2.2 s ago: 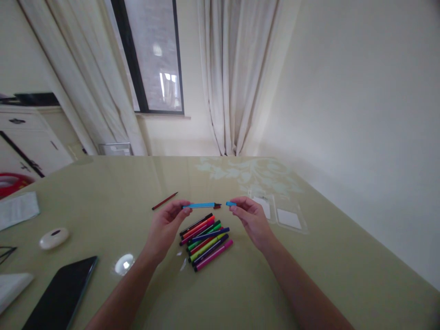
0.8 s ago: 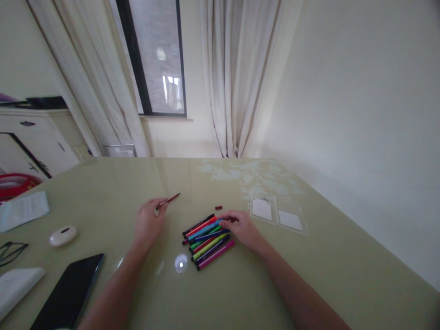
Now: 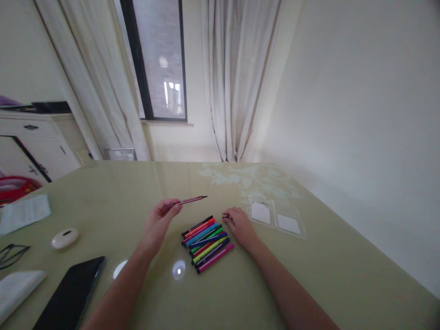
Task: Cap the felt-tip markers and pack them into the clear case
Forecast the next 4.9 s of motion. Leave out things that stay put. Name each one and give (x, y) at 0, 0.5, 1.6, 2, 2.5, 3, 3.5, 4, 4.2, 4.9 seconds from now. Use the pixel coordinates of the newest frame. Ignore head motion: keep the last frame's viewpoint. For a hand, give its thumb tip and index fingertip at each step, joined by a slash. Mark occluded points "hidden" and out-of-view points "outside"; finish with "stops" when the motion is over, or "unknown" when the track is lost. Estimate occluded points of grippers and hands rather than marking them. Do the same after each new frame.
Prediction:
brown marker: (189, 201) (203, 208) (209, 215) (207, 223) hidden hidden hidden hidden hidden hidden
brown marker cap: (225, 215) (232, 205) hidden hidden hidden hidden hidden hidden hidden hidden
pink marker: (215, 258) (215, 258) (215, 258) (215, 258) (224, 248) hidden hidden hidden hidden hidden
yellow marker: (209, 250) (209, 250) (209, 250) (209, 250) (213, 243) (212, 240) (210, 236) (211, 239) hidden hidden
bright green marker: (207, 243) (207, 243) (207, 243) (207, 243) (212, 239) (215, 227) (210, 233) hidden hidden hidden
bunch of dark-coloured markers: (207, 244) (207, 244) (207, 244) (207, 244) (212, 237) (213, 229) (211, 236) stops
left hand: (181, 205)/(178, 202) (192, 212)/(188, 209) (197, 217)/(195, 214) (197, 217)/(198, 216) (218, 248)/(208, 218) (203, 237)/(208, 221) (211, 246)/(204, 220) (205, 244)/(209, 226) (210, 250)/(208, 224) (208, 250)/(208, 229)
right hand: (225, 217)/(221, 216) (234, 207)/(233, 204) (226, 216)/(226, 214) (222, 216)/(221, 217) (216, 219)/(213, 220) (210, 231)/(210, 214) (205, 243)/(207, 218) (205, 246)/(206, 221) (203, 252)/(204, 221) (203, 253)/(203, 221)

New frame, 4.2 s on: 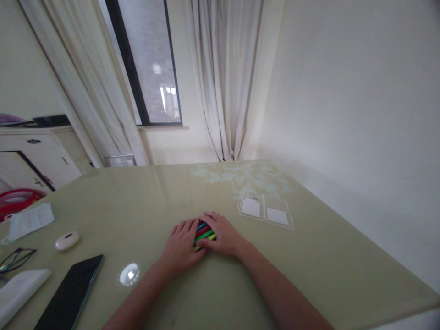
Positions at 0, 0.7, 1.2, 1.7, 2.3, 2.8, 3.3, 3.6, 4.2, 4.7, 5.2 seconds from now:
clear plastic case: (265, 211) (265, 211) (265, 211) (265, 211) (265, 211) (264, 211) (227, 225) (222, 228) (218, 226) stops
pink marker: hidden hidden hidden hidden hidden (190, 225) (181, 217) (183, 218) (197, 216) (212, 216) (214, 226)
yellow marker: hidden hidden hidden hidden hidden (186, 225) (178, 218) (183, 217) (170, 230) stops
bright green marker: hidden hidden hidden hidden hidden (185, 222) (175, 214) (181, 213) (164, 218) stops
red marker: hidden hidden hidden hidden hidden (193, 214) (183, 208) (183, 207) (176, 211) stops
bunch of dark-coloured markers: (204, 234) (204, 232) (200, 228) (199, 233) (200, 223) (180, 219) (173, 212) (168, 213) (160, 217) stops
left hand: (203, 245)/(202, 222) (201, 245)/(201, 226) (195, 236)/(198, 226) (204, 247)/(195, 217) (196, 229)/(199, 219) (189, 225)/(179, 209) (180, 218)/(172, 205) (184, 219)/(183, 214) (195, 218)/(199, 221) (206, 245)/(205, 226) (213, 250)/(214, 229)
right hand: (196, 247)/(197, 219) (195, 248)/(196, 219) (196, 239)/(197, 217) (195, 245)/(196, 216) (200, 227)/(202, 208) (254, 203)/(258, 204) (220, 217)/(222, 216) (219, 218)/(220, 220) (209, 216)/(208, 214) (224, 202)/(224, 204) (220, 208)/(218, 204)

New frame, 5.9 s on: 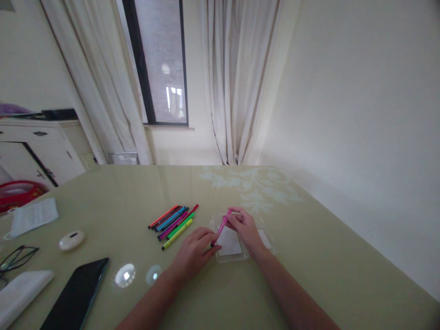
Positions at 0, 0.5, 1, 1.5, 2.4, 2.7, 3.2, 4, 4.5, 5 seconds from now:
pink marker: (220, 230) (218, 235) (218, 236) (218, 236) (217, 238) (217, 237) (211, 235) stops
yellow marker: (177, 235) (177, 235) (177, 235) (177, 235) (177, 235) (177, 235) (189, 227) (223, 229) (220, 231) (220, 233)
left hand: (219, 245)/(219, 241) (223, 260)/(223, 249) (224, 264)/(227, 253) (224, 264)/(227, 253) (223, 263)/(221, 258) (222, 255)/(223, 255) (186, 228)/(185, 230) (218, 241)/(220, 239) (220, 264)/(223, 255) (220, 262)/(225, 254)
right hand: (228, 214)/(228, 210) (219, 228)/(218, 217) (219, 230)/(215, 227) (220, 228)/(214, 228) (222, 232)/(213, 233) (222, 232)/(212, 232) (226, 222)/(219, 221) (228, 213)/(227, 216) (222, 224)/(223, 214) (221, 229)/(223, 217)

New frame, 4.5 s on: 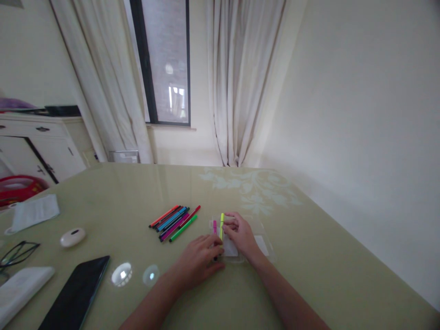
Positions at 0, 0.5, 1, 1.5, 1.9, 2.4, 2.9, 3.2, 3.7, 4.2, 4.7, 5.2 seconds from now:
bright green marker: (184, 228) (184, 228) (184, 228) (184, 228) (189, 228) (212, 225) (218, 226) (223, 226) (226, 232) (223, 237) (222, 237) (225, 230)
left hand: (220, 265)/(223, 257) (220, 264)/(224, 256) (221, 263)/(220, 261) (203, 231)/(200, 236) (186, 229)/(184, 233) (212, 232)/(210, 234) (216, 239)/(221, 229) (217, 240)/(223, 227) (222, 258)/(225, 248) (223, 263)/(226, 254) (224, 264)/(225, 260) (163, 215)/(162, 215)
right hand: (222, 226)/(224, 216) (221, 231)/(223, 218) (219, 235)/(216, 236) (219, 231)/(219, 236) (221, 225)/(220, 230) (219, 222)/(217, 228) (226, 218)/(226, 218) (226, 219)/(226, 216) (226, 220)/(225, 221) (223, 228)/(222, 221) (224, 235)/(222, 238) (223, 230)/(221, 234)

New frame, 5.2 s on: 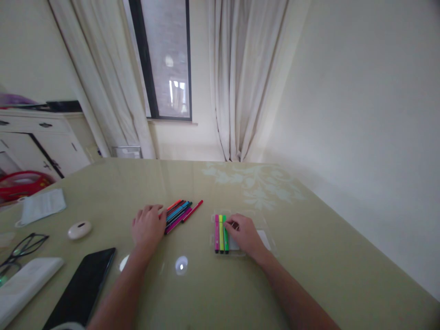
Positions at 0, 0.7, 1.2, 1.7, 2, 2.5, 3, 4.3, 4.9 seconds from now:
light blue marker: (177, 212) (177, 212) (177, 212) (177, 212) (177, 212) (177, 212) (177, 212) (179, 212) (223, 218)
orange marker: (171, 207) (208, 207) (235, 220) (233, 218) (235, 217) (235, 219) (233, 230) stops
left hand: (167, 209)/(166, 208) (198, 212)/(199, 213) (228, 245)/(231, 229) (221, 243)/(232, 235) (222, 242)/(233, 233) (224, 243)/(231, 235) (226, 257)/(229, 234) (172, 217)/(172, 221) (219, 225)/(219, 226)
right hand: (226, 224)/(224, 228) (227, 213)/(224, 214) (234, 207)/(229, 210) (232, 209)/(229, 208) (234, 210)/(229, 206) (231, 211)/(230, 211) (228, 222)/(227, 216) (230, 219)/(230, 222) (228, 212)/(225, 215)

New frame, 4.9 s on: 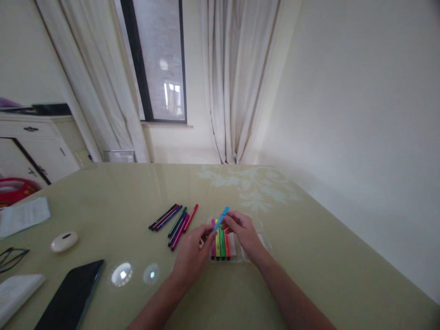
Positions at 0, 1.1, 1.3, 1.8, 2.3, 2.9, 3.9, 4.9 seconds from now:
light blue marker: (218, 224) (233, 233) (232, 237) stops
red marker: (190, 218) (190, 218) (190, 218) (190, 218) (190, 218) (193, 214) (226, 232) (239, 234)
left hand: (214, 230)/(215, 231) (224, 262)/(232, 245) (224, 262)/(234, 246) (224, 260)/(236, 250) (225, 261)/(239, 254) (194, 226)/(195, 226) (222, 255)/(231, 249) (228, 269)/(240, 252)
right hand: (223, 216)/(221, 220) (232, 218)/(231, 219) (230, 223)/(228, 217) (231, 228)/(228, 222) (230, 229)/(228, 222) (229, 225)/(228, 224) (223, 217)/(226, 217) (234, 221)/(233, 215)

